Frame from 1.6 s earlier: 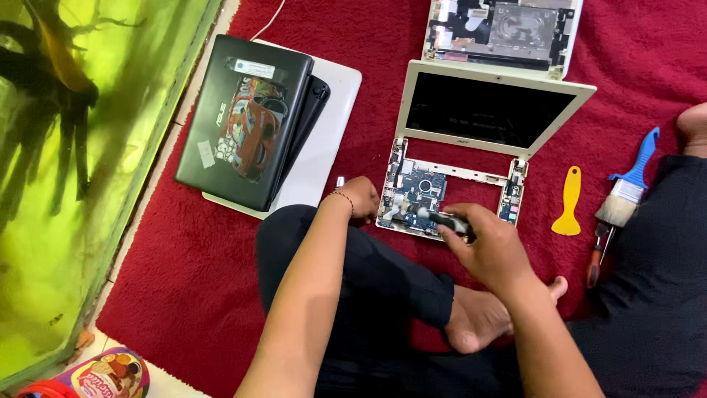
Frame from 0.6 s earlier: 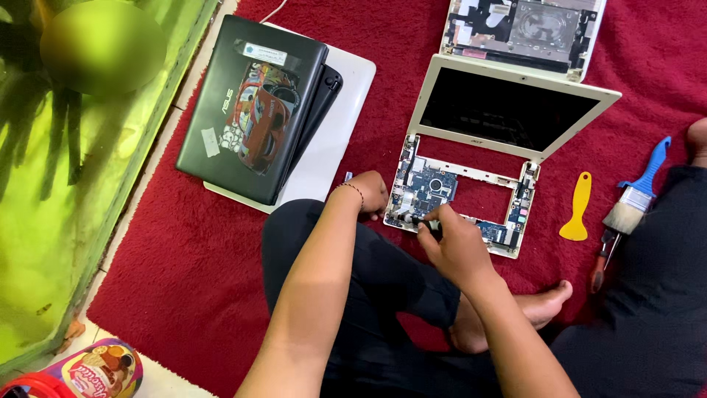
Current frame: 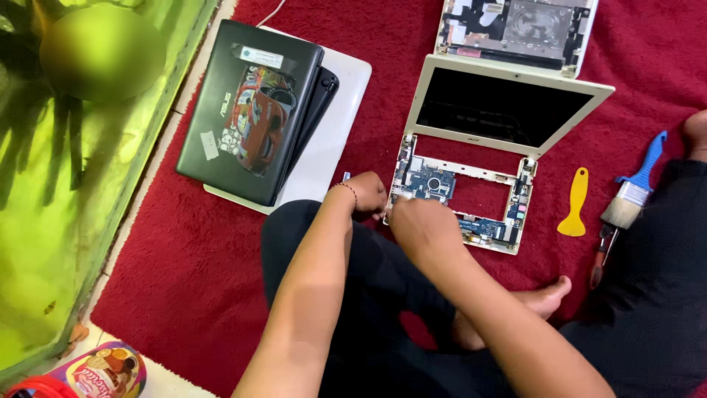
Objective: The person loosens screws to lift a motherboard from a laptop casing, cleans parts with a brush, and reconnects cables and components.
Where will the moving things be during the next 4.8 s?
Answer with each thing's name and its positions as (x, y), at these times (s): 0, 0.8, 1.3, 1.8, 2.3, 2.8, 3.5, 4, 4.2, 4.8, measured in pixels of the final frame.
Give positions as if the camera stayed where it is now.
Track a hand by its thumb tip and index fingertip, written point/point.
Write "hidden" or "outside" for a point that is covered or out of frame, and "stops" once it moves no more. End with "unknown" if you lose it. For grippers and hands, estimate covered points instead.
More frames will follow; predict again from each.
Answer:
silver and black precision screwdriver: hidden hidden hidden hidden (471, 241) (477, 238) (430, 234) (455, 225) (452, 221) (524, 242)
left hand: (384, 203)/(385, 211) (388, 208)/(383, 209) (389, 189)/(385, 187) (395, 189)/(404, 189) (404, 198)/(408, 192) (403, 202)/(412, 198) (394, 195)/(405, 187) (408, 200)/(411, 200) (411, 201)/(415, 197) (416, 209)/(415, 210)
right hand: (406, 215)/(407, 221) (392, 220)/(379, 204) (394, 221)/(378, 197) (407, 227)/(397, 195) (467, 245)/(479, 236) (476, 241)/(485, 234) (426, 240)/(437, 234) (464, 234)/(475, 229) (462, 229)/(472, 223) (520, 251)/(520, 236)

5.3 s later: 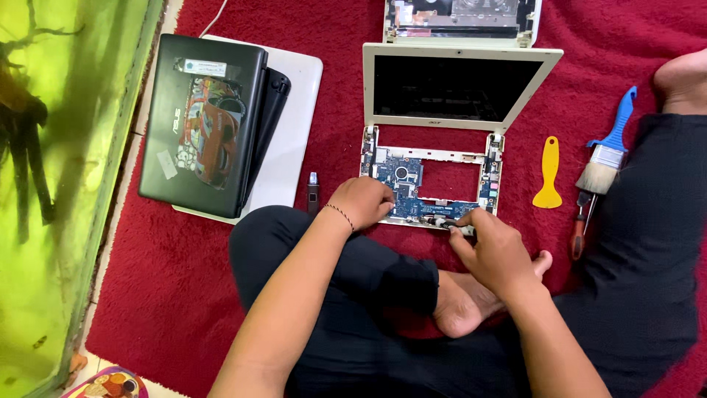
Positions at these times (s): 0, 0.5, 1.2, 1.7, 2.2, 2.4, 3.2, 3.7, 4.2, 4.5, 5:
silver and black precision screwdriver: (453, 227) (450, 226) hidden hidden hidden hidden hidden hidden (449, 230) (460, 233) (470, 227)
left hand: (389, 205)/(391, 205) (389, 205)/(391, 205) (400, 210)/(401, 209) (401, 208)/(400, 209) (399, 204)/(400, 206) (398, 204)/(399, 206) (398, 205)/(399, 206) (400, 208)/(400, 208) (407, 213)/(407, 212) stops
right hand: (457, 235)/(462, 224) (455, 235)/(461, 226) (427, 236)/(430, 235) (428, 225)/(427, 226) (410, 228)/(412, 204) (426, 231)/(408, 206) (418, 228)/(408, 213) (422, 227)/(430, 217) (449, 243)/(459, 227) (459, 248)/(471, 236) (474, 234)/(482, 222)

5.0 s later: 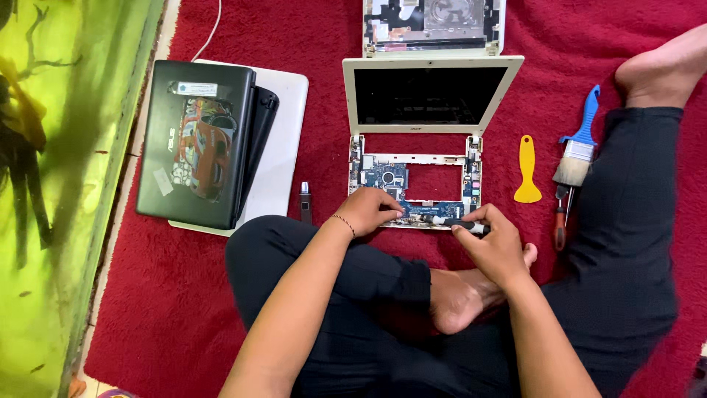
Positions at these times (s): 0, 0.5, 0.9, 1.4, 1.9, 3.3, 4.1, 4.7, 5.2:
silver and black precision screwdriver: (455, 223) (456, 223) (483, 223) (494, 227) (474, 223) hidden hidden (471, 230) (482, 228)
left hand: (397, 214)/(401, 212) (398, 216)/(401, 214) (398, 221)/(399, 218) (396, 221)/(397, 218) (396, 220)/(397, 219) (397, 219)/(399, 219) (397, 219)/(399, 219) (403, 222)/(405, 221) (415, 220)/(420, 217)
right hand: (460, 229)/(467, 218) (459, 227)/(467, 217) (487, 233)/(499, 223) (486, 238)/(499, 231) (473, 242)/(479, 231) (473, 234)/(463, 204) (472, 235)/(467, 206) (483, 232)/(489, 224) (497, 226)/(501, 223)

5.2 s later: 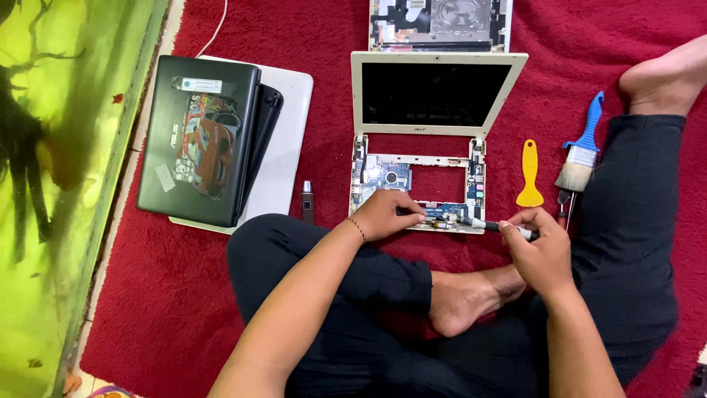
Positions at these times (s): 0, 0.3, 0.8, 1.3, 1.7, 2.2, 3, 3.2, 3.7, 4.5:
silver and black precision screwdriver: (494, 227) (488, 226) (488, 225) (476, 247) (485, 241) stops
left hand: (419, 220)/(424, 217) (420, 219)/(425, 214) (417, 220)/(420, 215) (408, 227)/(407, 228) (406, 229)/(405, 230) (365, 171)/(366, 168) (341, 181)/(342, 184) (341, 182)/(342, 185) (343, 186)/(344, 188) (357, 181)/(360, 181)
right hand: (501, 227)/(506, 225) (495, 224)/(497, 224) (498, 225)/(499, 224) (490, 248)/(489, 237) (463, 230)/(470, 214) (437, 227)/(440, 205) (441, 225)/(442, 207) (442, 225)/(442, 208) (442, 224)/(442, 206) (395, 199)/(390, 178)

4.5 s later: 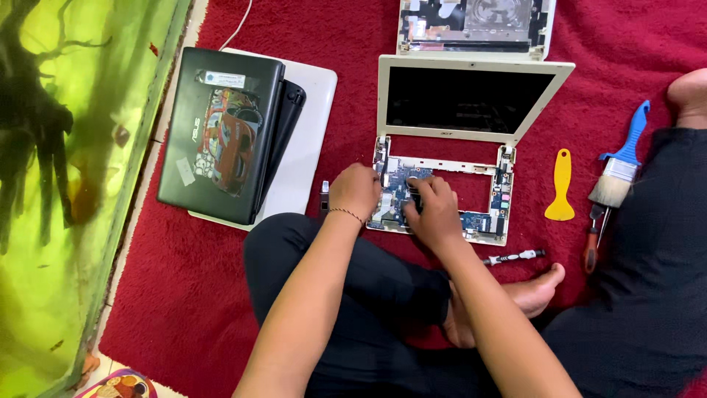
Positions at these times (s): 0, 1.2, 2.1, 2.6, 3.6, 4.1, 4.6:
left hand: (375, 184)/(377, 184) (384, 191)/(385, 185) (386, 180)/(380, 179) (383, 176)/(378, 178) (389, 192)/(383, 185) (381, 183)/(379, 185) (377, 185)/(377, 186)

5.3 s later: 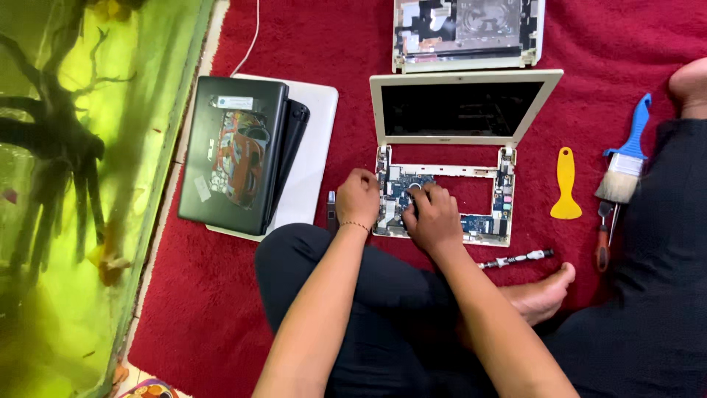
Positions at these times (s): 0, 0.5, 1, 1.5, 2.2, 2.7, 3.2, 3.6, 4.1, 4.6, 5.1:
left hand: (373, 181)/(375, 183) (387, 178)/(384, 182) (383, 179)/(379, 182) (387, 179)/(384, 180) (369, 190)/(375, 185) (371, 190)/(378, 184) (374, 177)/(374, 173) (380, 173)/(379, 167) (372, 181)/(372, 173) (373, 197)/(375, 190) (373, 190)/(378, 188)
right hand: (412, 207)/(410, 190) (412, 208)/(409, 189) (411, 208)/(409, 190) (411, 208)/(410, 190) (421, 204)/(433, 176) (427, 202)/(438, 179) (418, 199)/(432, 176) (418, 201)/(434, 178) (419, 199)/(434, 178) (404, 195)/(402, 184) (395, 197)/(398, 188)

